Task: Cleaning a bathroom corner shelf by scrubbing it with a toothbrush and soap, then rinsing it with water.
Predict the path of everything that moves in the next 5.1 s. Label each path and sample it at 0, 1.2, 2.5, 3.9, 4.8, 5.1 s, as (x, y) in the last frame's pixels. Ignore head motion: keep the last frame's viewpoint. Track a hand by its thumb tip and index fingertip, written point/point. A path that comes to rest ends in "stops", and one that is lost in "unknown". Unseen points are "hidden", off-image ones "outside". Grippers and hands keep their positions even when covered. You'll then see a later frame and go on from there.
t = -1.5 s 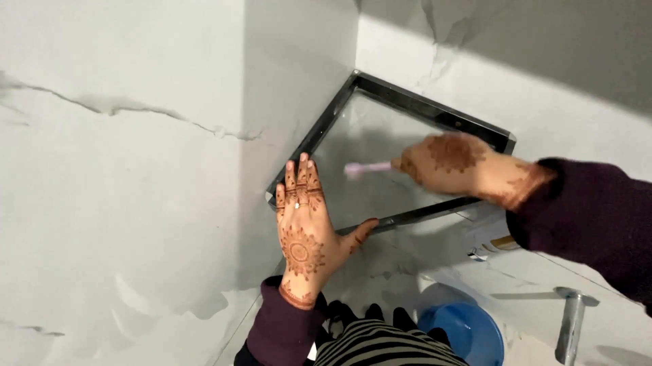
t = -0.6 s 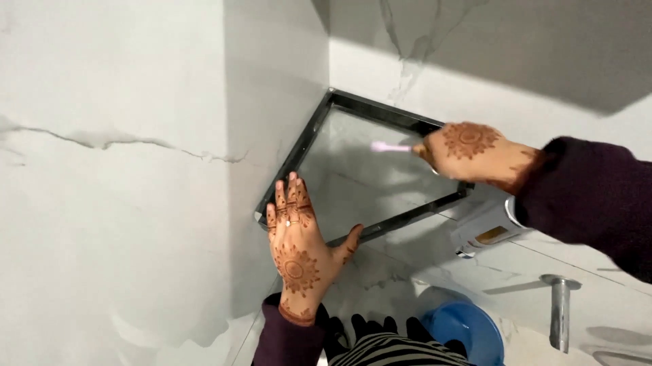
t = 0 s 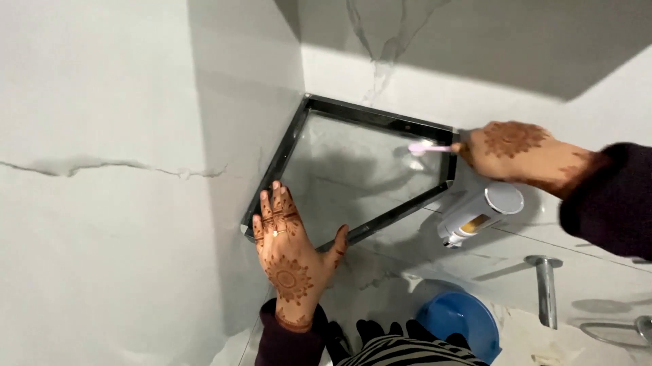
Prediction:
pink toothbrush: (458, 149) (430, 285) (415, 278) (376, 133) (481, 230) (482, 225)
left hand: (346, 224)/(281, 189) (434, 250)/(421, 227) (447, 244)/(434, 220) (339, 333)/(347, 322) (392, 307)/(383, 290) (392, 294)/(383, 263)
right hand: (425, 146)/(462, 164) (438, 271)/(423, 271) (425, 268)/(405, 268) (374, 139)/(378, 139) (463, 220)/(481, 241) (470, 221)/(469, 239)

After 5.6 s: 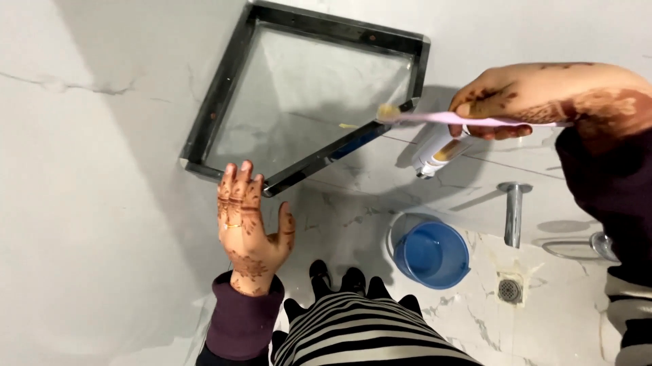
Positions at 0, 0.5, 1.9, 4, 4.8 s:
pink toothbrush: (464, 119) (337, 50) (348, 42) (261, 98) (324, 23)
left hand: (284, 203)/(261, 178) (287, 189)/(258, 162) (289, 191)/(268, 171) (292, 201)/(211, 174) (294, 199)/(222, 172)
right hand: (457, 119)/(457, 141) (342, 64)/(333, 56) (351, 43)/(338, 39) (276, 79)/(247, 96) (330, 16)/(318, 17)

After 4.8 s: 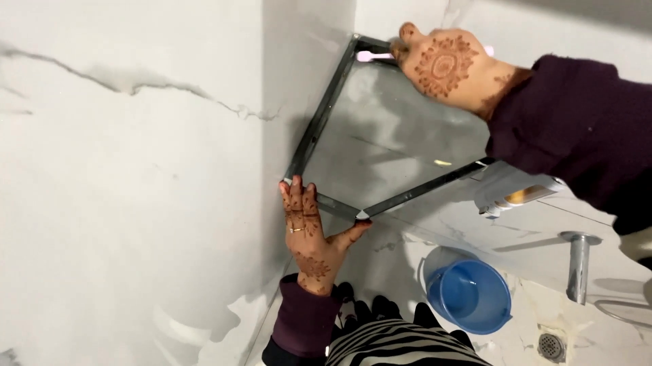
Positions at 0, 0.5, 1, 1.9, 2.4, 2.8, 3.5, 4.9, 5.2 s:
pink toothbrush: (418, 55) (558, 97) (426, 165) (398, 143) (431, 105) (494, 120) (534, 129) (429, 189) (436, 189)
left hand: (372, 222)/(310, 188) (370, 217)/(309, 184) (371, 211)/(309, 180) (376, 214)/(310, 182) (370, 214)/(315, 178) (370, 211)/(320, 178) (372, 209)/(321, 176) (362, 209)/(326, 173) (367, 208)/(332, 174)
right hand: (426, 49)/(413, 49) (570, 92)/(564, 101) (440, 155)/(426, 161) (410, 141)/(384, 135) (453, 121)/(415, 112) (516, 121)/(487, 122) (552, 137)/(524, 129) (412, 205)/(418, 199) (422, 204)/(422, 195)

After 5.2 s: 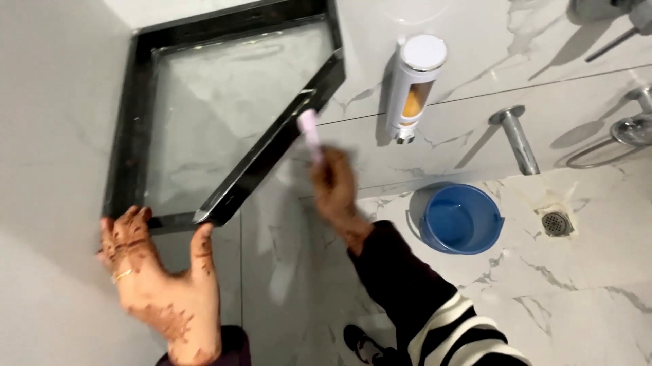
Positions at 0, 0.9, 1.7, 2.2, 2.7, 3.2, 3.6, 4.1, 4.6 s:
pink toothbrush: (317, 155) (311, 166) (360, 44) outside outside (153, 61) (175, 179) (170, 247) (221, 217)
left hand: (209, 223)/(150, 207) (333, 150)/(279, 115) (328, 148)/(275, 123) (325, 151)/(276, 125) (304, 192)/(234, 142) (249, 253)/(170, 247) (231, 297)/(143, 288) (243, 319)/(157, 305) (232, 342)/(157, 325)
right hand: (311, 177)/(309, 168) (320, 163)/(317, 154) (378, 57)/(354, 48) outside/(389, 23) (295, 1)/(273, 4) (150, 73)/(168, 79) (149, 189)/(170, 192) (177, 251)/(177, 255) (259, 219)/(202, 211)

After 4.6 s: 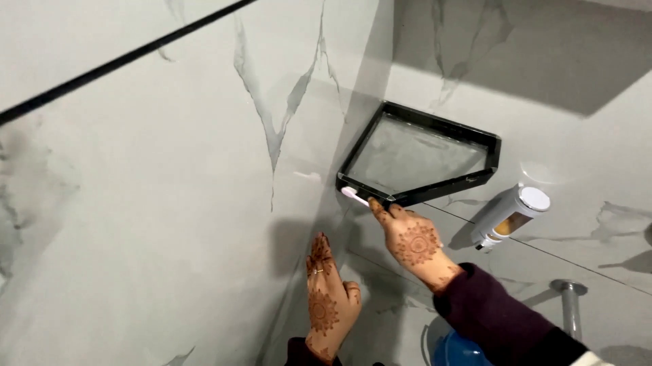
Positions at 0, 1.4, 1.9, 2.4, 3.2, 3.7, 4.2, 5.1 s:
pink toothbrush: (379, 209) (432, 222) (423, 228) (441, 219) (519, 192) (517, 187) (475, 146) (453, 145)
left hand: (343, 281)/(324, 239) (367, 268)/(352, 219) (379, 265)/(365, 216) (383, 265)/(364, 215) (388, 256)/(371, 220) (383, 259)/(362, 221) (400, 251)/(380, 217) (546, 315)/(551, 303)
right hand: (398, 224)/(373, 200) (423, 227)/(427, 212) (431, 229)/(438, 215) (444, 223)/(442, 209) (523, 191)/(508, 181) (522, 192)/(503, 179) (479, 152)/(470, 141) outside

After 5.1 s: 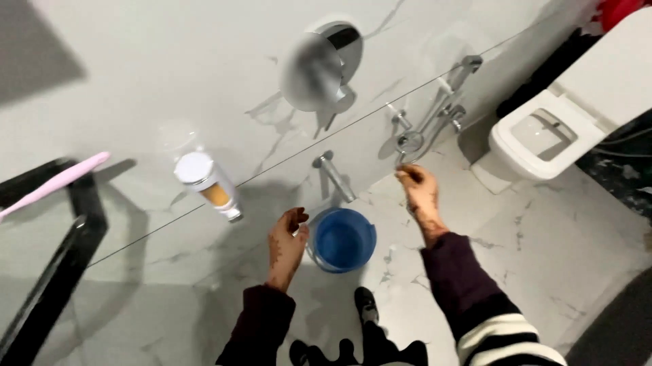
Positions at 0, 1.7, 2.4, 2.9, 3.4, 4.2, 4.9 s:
right hand: (398, 173)/(398, 166) (320, 115)/(322, 109) (412, 167)/(402, 163) outside outside outside outside

